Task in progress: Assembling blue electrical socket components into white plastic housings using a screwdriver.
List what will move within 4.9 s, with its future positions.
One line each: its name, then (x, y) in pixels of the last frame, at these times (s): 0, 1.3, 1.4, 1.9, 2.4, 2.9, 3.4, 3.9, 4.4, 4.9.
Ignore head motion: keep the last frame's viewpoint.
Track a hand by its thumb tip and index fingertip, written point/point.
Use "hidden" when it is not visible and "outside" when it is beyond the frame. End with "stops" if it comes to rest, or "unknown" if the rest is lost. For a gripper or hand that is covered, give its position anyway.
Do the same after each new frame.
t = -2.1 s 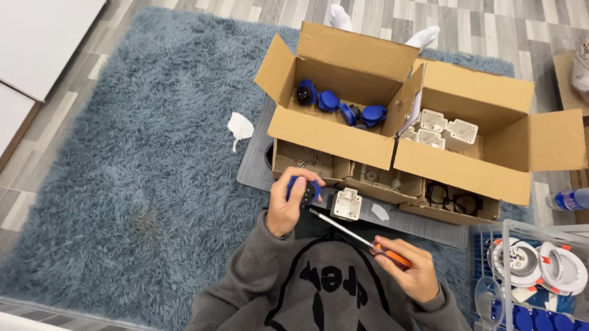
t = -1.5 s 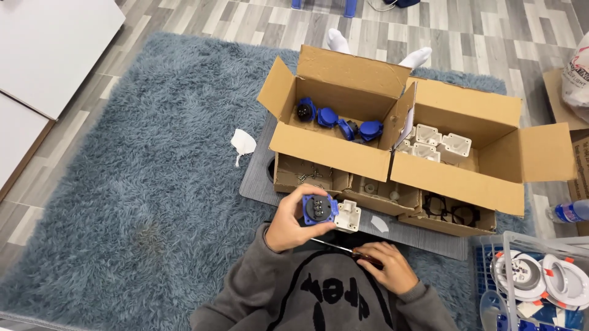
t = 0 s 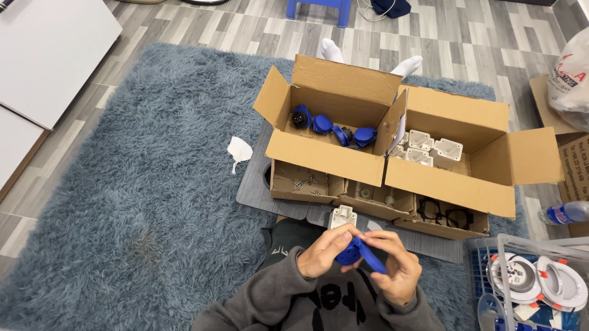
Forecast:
blue socket with flip lid: (355, 252) (353, 245) (353, 241) (354, 238) (356, 233) (353, 235) (353, 237) (350, 239) (349, 226) (320, 127)
left hand: (348, 234)/(362, 243) (349, 245)/(360, 227) (349, 247)/(359, 226) (358, 259)/(357, 220) (354, 249)/(355, 219) (356, 253)/(354, 219) (352, 249)/(354, 213) (348, 256)/(357, 223) (349, 245)/(345, 217) (328, 139)/(326, 117)
right hand: (369, 274)/(369, 241) (343, 269)/(367, 231) (350, 267)/(370, 230) (367, 248)/(369, 226) (372, 246)/(377, 220) (367, 248)/(368, 232) (367, 250)/(372, 236) (366, 252)/(370, 227) (358, 252)/(364, 226) (340, 242)/(343, 224)

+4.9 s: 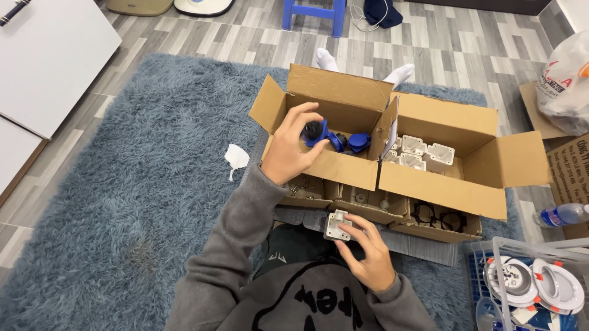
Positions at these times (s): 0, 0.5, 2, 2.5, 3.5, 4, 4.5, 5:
blue socket with flip lid: (315, 131) (324, 145) stops
white plastic housing: (339, 226) hidden (342, 213) (344, 212) (346, 190) (348, 183) (345, 197) (342, 213)
left hand: (323, 143)/(320, 121) (318, 201)/(315, 187) (337, 240)/(335, 219) (339, 239)/(335, 214) (345, 241)/(336, 211) (345, 237)/(337, 208) (344, 240)/(336, 209) (345, 243)/(337, 212)
right hand: (337, 244)/(340, 226) (319, 236)/(318, 217) (360, 248)/(366, 232) (384, 249)/(381, 240) (367, 222)/(368, 218) (347, 211)/(343, 206) (346, 213)/(342, 210) (346, 216)/(342, 212)

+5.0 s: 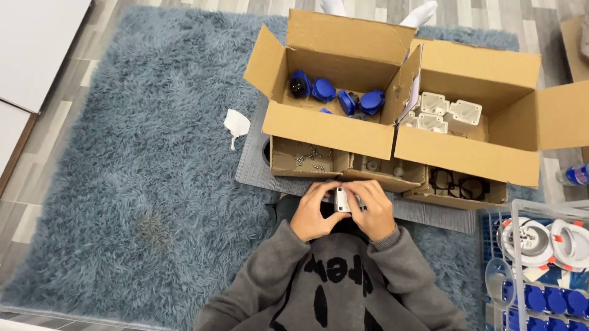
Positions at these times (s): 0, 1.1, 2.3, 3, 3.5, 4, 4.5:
white plastic housing: (343, 200) (344, 201) (343, 201) (343, 201) (347, 200) (348, 209) (368, 224)
left hand: (349, 214)/(340, 183) (347, 216)/(338, 185) (346, 215)/(338, 186) (345, 215)/(338, 185) (347, 215)/(339, 185) (341, 221)/(344, 183) (352, 240)/(364, 222)
right hand: (349, 188)/(345, 184) (349, 190)/(343, 187) (348, 188)/(343, 185) (346, 190)/(341, 186) (358, 199)/(354, 197) (371, 213)/(369, 201) (370, 235)/(371, 204)

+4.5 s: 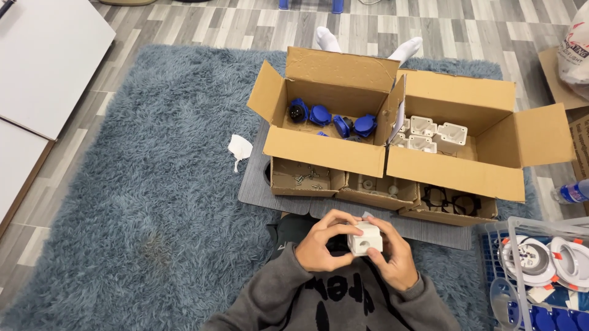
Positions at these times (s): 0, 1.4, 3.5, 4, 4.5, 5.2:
white plastic housing: (365, 239) (482, 132) (451, 152) stops
assembled white housing with blue socket: hidden hidden hidden hidden (557, 310) (351, 225)
left hand: (350, 255)/(360, 236) (351, 237)/(356, 219) (358, 239)/(363, 226) (359, 240)/(363, 228) (359, 240)/(364, 227) (345, 225)/(353, 213)
right hand: (368, 251)/(368, 220) (475, 145)/(473, 125) unknown

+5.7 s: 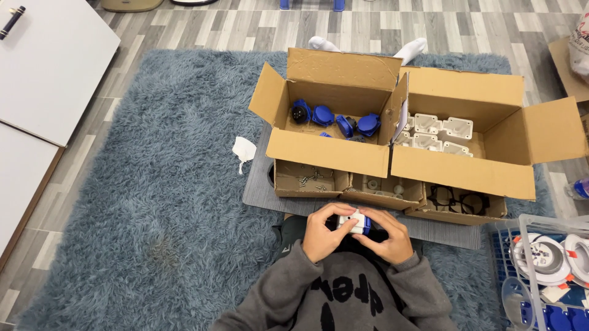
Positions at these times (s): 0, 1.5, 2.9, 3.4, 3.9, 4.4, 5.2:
left hand: (356, 222)/(352, 216) (353, 222)/(351, 212) (340, 211)/(350, 208) (341, 210)/(349, 212) (371, 201)/(371, 202) (367, 288)/(371, 287) (360, 234)/(356, 235)

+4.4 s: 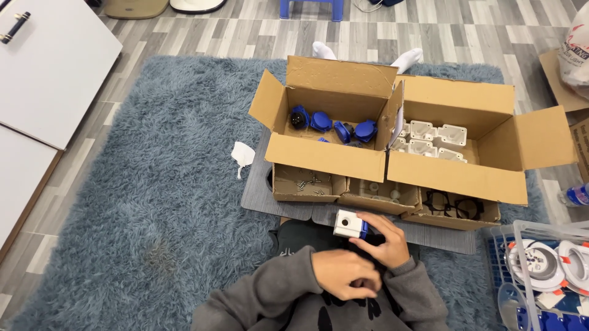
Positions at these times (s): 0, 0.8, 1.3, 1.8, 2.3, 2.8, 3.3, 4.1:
orange-handled screwdriver: hidden hidden hidden (350, 260) (416, 256) (452, 262) (443, 257) (437, 252)
left hand: (367, 293)/(371, 291) (360, 240)/(355, 242) (354, 243)/(346, 246) (314, 263)/(310, 276) (346, 244)/(360, 240) (363, 232)/(367, 214) stops
right hand: (353, 243)/(359, 215) (353, 239)/(359, 217) (352, 239)/(361, 216) (372, 257)/(382, 233) (442, 266)/(438, 257) (492, 268)/(487, 262) (480, 262)/(477, 256) (472, 256)/(471, 252)

